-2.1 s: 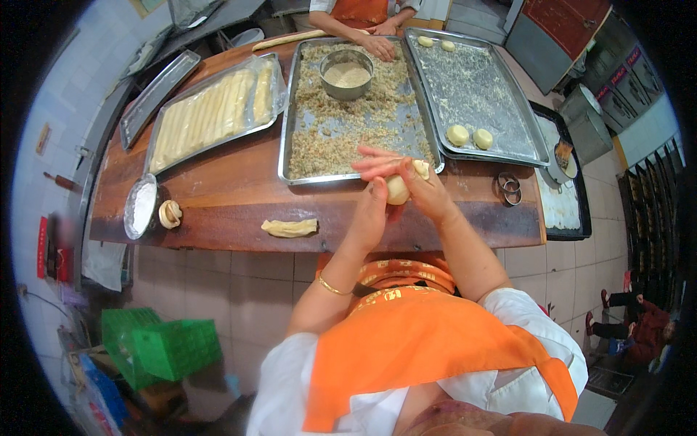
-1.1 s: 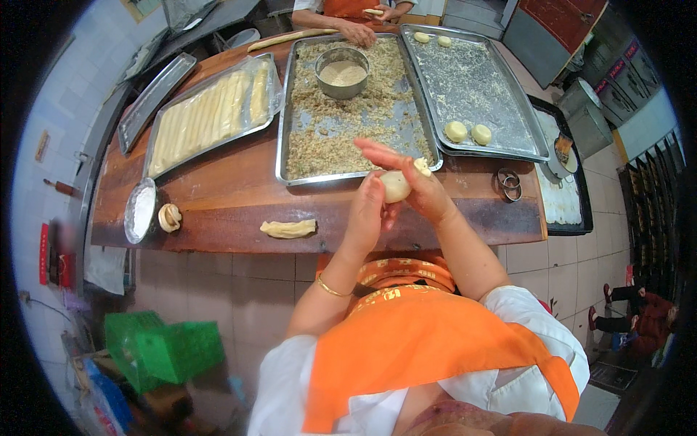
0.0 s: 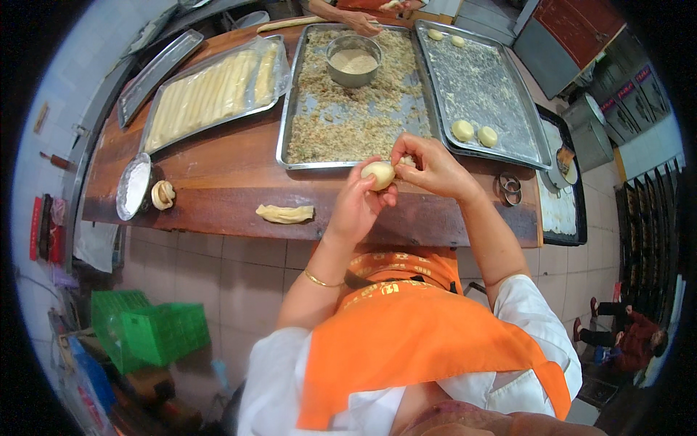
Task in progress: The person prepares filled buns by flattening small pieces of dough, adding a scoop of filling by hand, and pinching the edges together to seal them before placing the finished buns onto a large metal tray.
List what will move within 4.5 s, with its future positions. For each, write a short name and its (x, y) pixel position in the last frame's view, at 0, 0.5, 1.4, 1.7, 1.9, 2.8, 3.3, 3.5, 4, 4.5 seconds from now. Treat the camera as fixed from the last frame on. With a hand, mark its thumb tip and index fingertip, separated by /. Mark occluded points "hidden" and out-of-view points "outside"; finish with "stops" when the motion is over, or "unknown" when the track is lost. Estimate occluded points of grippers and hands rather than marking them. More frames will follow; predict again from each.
round filled dough bun: (378, 174) (379, 182) (373, 211) (378, 213) (380, 214) (390, 198) (516, 136) (510, 140) stops
large piece of dough: (285, 214) (285, 214) (285, 214) (285, 214) (285, 214) (285, 214) (285, 214) (285, 214) (295, 214) (335, 212)
tiny dough scrap: (406, 161) (406, 183) (406, 212) (406, 212) (406, 212) (406, 212) (406, 212) (406, 212) (406, 212) hidden
left hand: (357, 161)/(384, 162) (363, 161)/(383, 166) (374, 179)/(372, 174) (381, 185)/(375, 175) (377, 187)/(373, 175) (360, 194)/(369, 189) (366, 189)/(374, 186) (353, 191)/(361, 188) (284, 229)/(285, 207) (325, 220)/(326, 203)
right hand: (398, 167)/(399, 162) (396, 182)/(392, 173) (433, 199)/(429, 196) (431, 205)/(428, 204) (430, 205)/(427, 203) (386, 224)/(388, 185) (501, 144)/(511, 126) (502, 145)/(508, 131) (400, 188)/(397, 184) (334, 224)/(334, 211)

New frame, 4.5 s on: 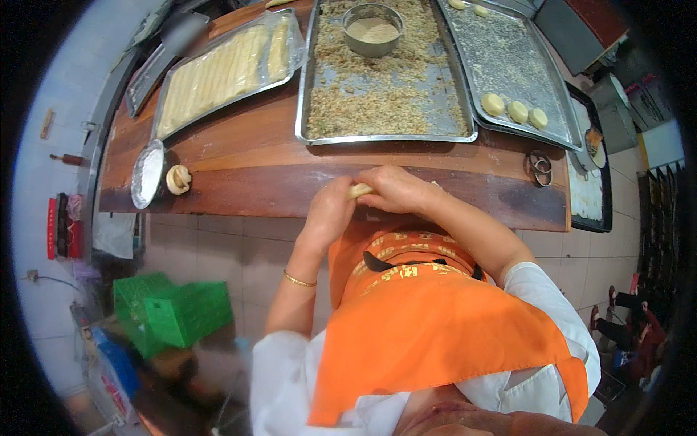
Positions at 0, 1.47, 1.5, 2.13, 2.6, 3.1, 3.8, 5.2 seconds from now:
large piece of dough: (359, 191) (396, 184) (394, 185) (399, 200) (395, 200) stops
small torn piece of dough: hidden (339, 164) (345, 168) (342, 166) (342, 166) (341, 167) (387, 183) (376, 181)
tiny dough scrap: hidden hidden hidden (433, 191) (410, 187) hidden hidden hidden
left hand: (349, 198)/(350, 181) (358, 164)/(343, 153) (362, 166)/(349, 155) (386, 194)/(384, 192) (377, 192)/(376, 185) (335, 175)/(346, 161) (383, 189)/(382, 167) (389, 176)/(389, 172)
right hand: (358, 203)/(358, 189) (394, 192)/(384, 175) (395, 190)/(386, 173) (432, 189)/(430, 172) (416, 191)/(411, 181) (404, 187)/(400, 179) (387, 191)/(383, 180) (397, 179)/(395, 171)

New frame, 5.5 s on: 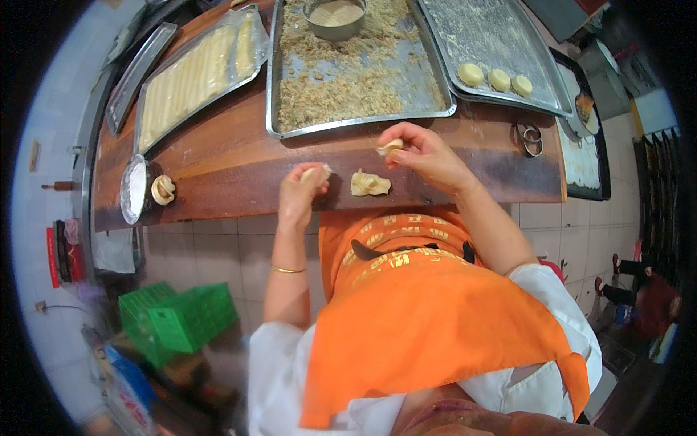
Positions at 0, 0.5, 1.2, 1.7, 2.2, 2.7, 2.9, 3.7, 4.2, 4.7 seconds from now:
large piece of dough: (370, 184) (363, 182) (383, 193) hidden hidden hidden hidden hidden hidden (381, 191)
small torn piece of dough: (317, 172) (300, 175) stops
handful of crumbly filling: hidden hidden hidden hidden hidden hidden hidden (369, 76) (381, 74) (391, 65)
left hand: (322, 167)/(324, 166) (342, 152)/(342, 146) (407, 163)/(415, 131) (407, 176)/(411, 140) (411, 173)/(411, 140) (414, 171)/(410, 141) (416, 172)/(411, 141) (414, 170)/(408, 142) (407, 170)/(402, 140) (374, 185)/(375, 172)
right hand: (387, 154)/(382, 152) (370, 180)/(361, 164) (436, 138)/(432, 130) (449, 152)/(441, 149) (396, 109)/(399, 93) (352, 100)/(339, 76) (349, 107)/(340, 89) (361, 59)/(365, 76) (374, 48)/(378, 70) (406, 43)/(384, 52)

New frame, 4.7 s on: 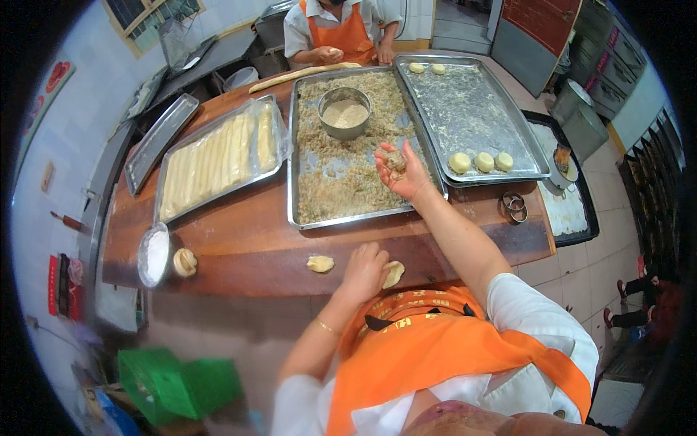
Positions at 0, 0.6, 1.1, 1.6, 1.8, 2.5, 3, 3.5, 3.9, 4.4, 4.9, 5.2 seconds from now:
large piece of dough: (391, 274) (369, 205) (360, 185) (359, 190) (363, 181) (369, 197) (368, 201) (363, 197) (370, 200) (381, 213) (393, 210) (401, 223)
handful of crumbly filling: (395, 161) (383, 158) (369, 189) (367, 184) (367, 181) (370, 196) (370, 200) (363, 196) (372, 199) (380, 209) hidden hidden
left hand: (384, 269)/(385, 258) (356, 194)/(366, 190) (352, 179)/(358, 175) (352, 185)/(358, 179) (337, 173)/(358, 164) (345, 182)/(361, 175) (353, 186)/(363, 181) (346, 184)/(357, 181) (350, 183)/(365, 179) (359, 197)/(376, 190) (369, 208)/(386, 196) (380, 208)/(395, 198)
right hand: (406, 140)/(389, 149) (382, 152)/(374, 149) (369, 187)/(366, 177) (366, 194)/(366, 185) (369, 184)/(370, 176) (367, 182)/(362, 161) (363, 202)/(357, 175) (375, 175)/(370, 153) (368, 198)/(358, 176) (380, 232)/(365, 194) (382, 220)/(375, 184) (383, 230)/(374, 195)

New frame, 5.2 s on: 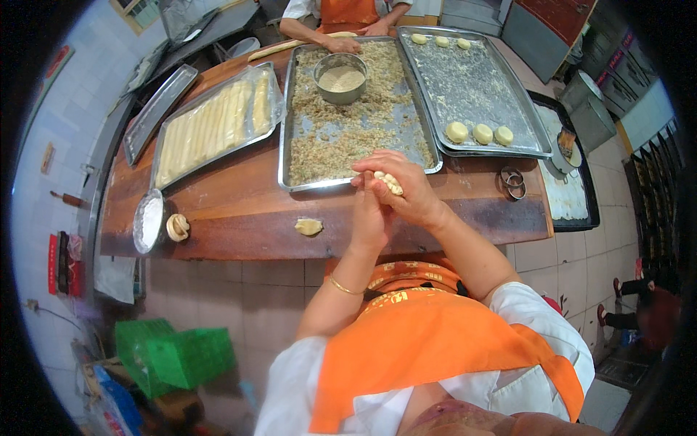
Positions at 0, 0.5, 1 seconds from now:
large piece of dough: (387, 185) (398, 182) (403, 180)
left hand: (366, 170)/(383, 161) (378, 172)/(396, 166) (386, 169)/(402, 170)
right hand: (367, 191)/(359, 155) (382, 175)/(367, 172) (394, 163)/(372, 167)

